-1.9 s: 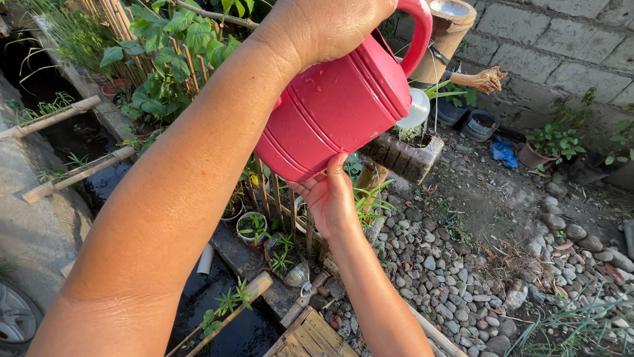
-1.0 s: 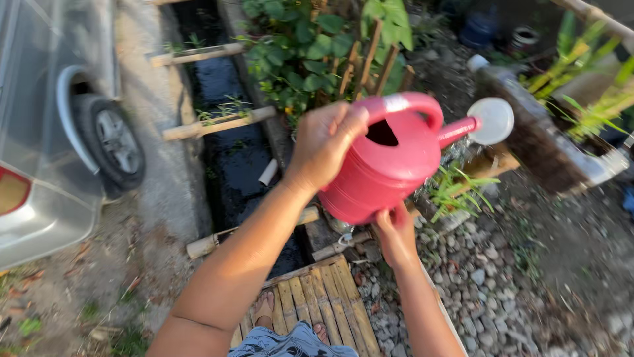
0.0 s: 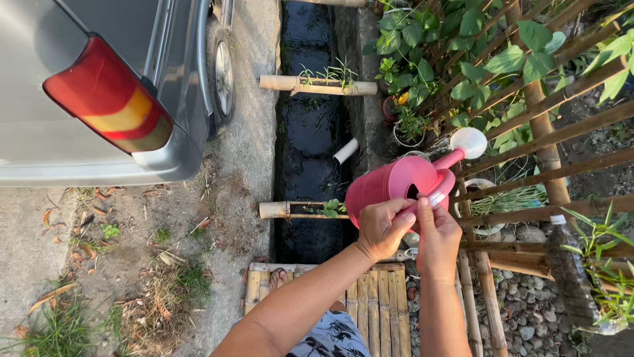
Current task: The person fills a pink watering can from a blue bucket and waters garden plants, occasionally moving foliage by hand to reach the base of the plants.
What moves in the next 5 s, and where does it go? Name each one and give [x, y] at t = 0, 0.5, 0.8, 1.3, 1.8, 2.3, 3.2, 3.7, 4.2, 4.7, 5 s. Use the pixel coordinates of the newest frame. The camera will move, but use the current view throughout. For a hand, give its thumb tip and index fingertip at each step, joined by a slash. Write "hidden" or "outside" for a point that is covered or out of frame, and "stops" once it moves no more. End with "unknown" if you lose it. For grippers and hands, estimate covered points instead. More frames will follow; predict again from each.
pink watering can: [398, 193] [416, 185] [405, 150] [323, 48] [338, 17] [386, 41] [396, 35] [396, 20] outside [373, 6] [364, 10]
left hand: [413, 215]/[415, 207] [378, 137]/[376, 139] [304, 58]/[311, 69] [309, 66]/[313, 54] [336, 17]/[336, 18] [389, 31]/[384, 38] [410, 22]/[402, 31] [397, 8]/[393, 19] outside [357, 1]/[359, 11] [344, 5]/[348, 12]
right hand: [428, 205]/[418, 200] [430, 183]/[425, 182] [414, 146]/[408, 148] [334, 60]/[330, 63] [353, 8]/[348, 12] [397, 35]/[395, 35] [414, 31]/[412, 31] [409, 6]/[407, 7] outside/[434, 1] [393, 40]/[397, 38] [398, 32]/[402, 34]

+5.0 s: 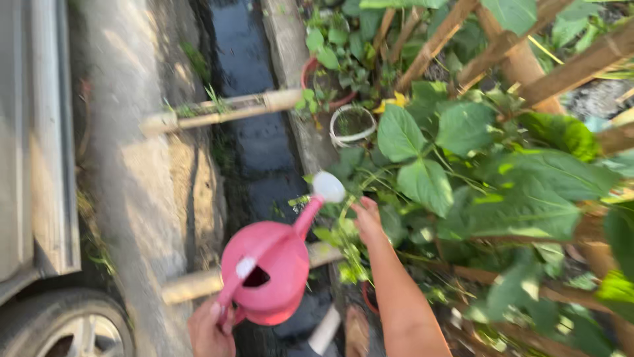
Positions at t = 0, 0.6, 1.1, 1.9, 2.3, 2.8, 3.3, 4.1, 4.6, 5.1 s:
pink watering can: [266, 271] [254, 278] [224, 272] [330, 272] [427, 258] [551, 252] [563, 232] [499, 225] [453, 222] [405, 215]
long leafy bean vine: [349, 213] [337, 174] outside hidden hidden hidden hidden hidden outside outside
left hand: [213, 305]/[229, 300] [195, 323]/[217, 320] [149, 312]/[176, 321] [262, 286]/[272, 311] [338, 261]/[339, 292] [465, 244]/[458, 275] [483, 220]/[476, 252] [396, 233]/[405, 265] [362, 233]/[370, 263] [331, 237]/[335, 263]
right hand: [352, 203]/[359, 195] [349, 158]/[342, 137] outside outside outside unknown

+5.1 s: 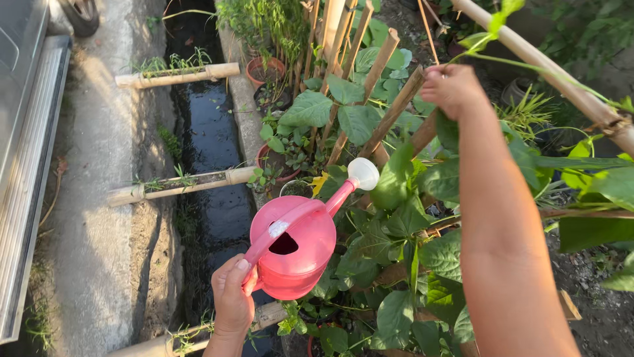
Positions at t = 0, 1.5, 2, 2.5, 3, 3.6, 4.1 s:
pink watering can: [292, 246] [264, 251] [301, 245] [292, 250] [231, 273] [223, 280] [260, 268]
long leafy bean vine: [466, 55] [423, 59] [501, 57] [391, 178] [340, 212] [334, 168] [418, 109]
left hand: [243, 261]/[247, 279] [207, 268]/[216, 284] [245, 256]/[252, 274] [243, 263]/[249, 275] [180, 313]/[196, 307] [167, 325]/[183, 312] [198, 292]/[209, 304]
right hand: [430, 76]/[427, 73] [409, 66]/[411, 64] [538, 18]/outside [385, 148]/[383, 144] [345, 224]/[344, 222] [349, 188]/[356, 188] [436, 129]/[444, 132]

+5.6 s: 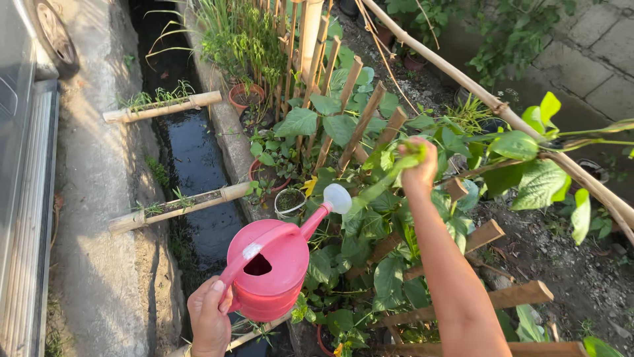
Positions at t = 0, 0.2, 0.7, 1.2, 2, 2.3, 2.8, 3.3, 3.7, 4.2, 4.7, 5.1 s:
pink watering can: [267, 268] [271, 263] [289, 249] [292, 241] [296, 230] [295, 231] [278, 270] [269, 302] [245, 328] outside outside outside
long leafy bean vine: [406, 161] [431, 144] [504, 77] [468, 25] [440, 65] [417, 62] hidden hidden hidden hidden hidden hidden
left hand: [219, 283]/[227, 298] [221, 276]/[230, 290] [239, 260]/[249, 270] [248, 254]/[258, 260] [255, 245]/[266, 250] [253, 249]/[259, 264] [256, 261]/[258, 275] [265, 285]/[257, 298] [239, 315]/[226, 331] outside outside outside
right hand: [400, 150]/[404, 144] [431, 145]/[435, 142] [501, 34]/[516, 32] outside [450, 44]/[458, 31] [428, 66]/[430, 52] [354, 265]/[353, 256] [367, 304]/[366, 295] [342, 302]/[341, 294] outside outside outside

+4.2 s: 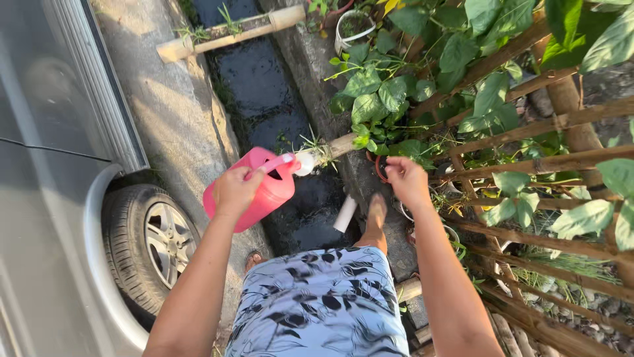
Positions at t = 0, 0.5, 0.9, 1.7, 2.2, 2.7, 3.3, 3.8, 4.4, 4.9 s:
pink watering can: [252, 188] [249, 182] [255, 175] [202, 211] [220, 200] [244, 183] [229, 36] outside outside outside
left hand: [264, 165]/[252, 180] [259, 162]/[248, 176] [264, 151]/[254, 163] [209, 185]/[202, 194] [224, 179]/[218, 186] [212, 185]/[217, 195] [191, 32]/[197, 50] outside outside outside
right hand: [389, 169]/[390, 160] [386, 179]/[385, 171] [395, 177]/[395, 168] [364, 164]/[362, 154] [373, 159]/[372, 151] [382, 136]/[379, 128] [380, 84]/[378, 79] [345, 39]/[345, 35] outside outside

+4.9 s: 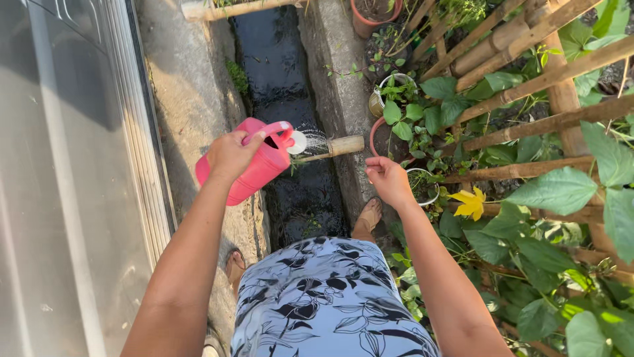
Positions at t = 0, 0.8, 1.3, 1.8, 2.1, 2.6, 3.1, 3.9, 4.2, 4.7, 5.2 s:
pink watering can: [248, 161] [177, 182] [205, 171] [240, 156] [242, 148] [168, 61] outside outside outside outside outside
left hand: [264, 136]/[249, 152] [199, 152]/[189, 166] [225, 146]/[214, 158] [236, 140]/[228, 147] [203, 144]/[205, 158] [112, 78]/[121, 94] outside outside outside outside outside
right hand: [368, 171]/[368, 163] [342, 159]/[341, 152] [352, 161]/[351, 154] [367, 158]/[365, 150] [385, 134]/[383, 127] [282, 98]/[282, 93] [271, 26]/[271, 20] outside outside outside outside

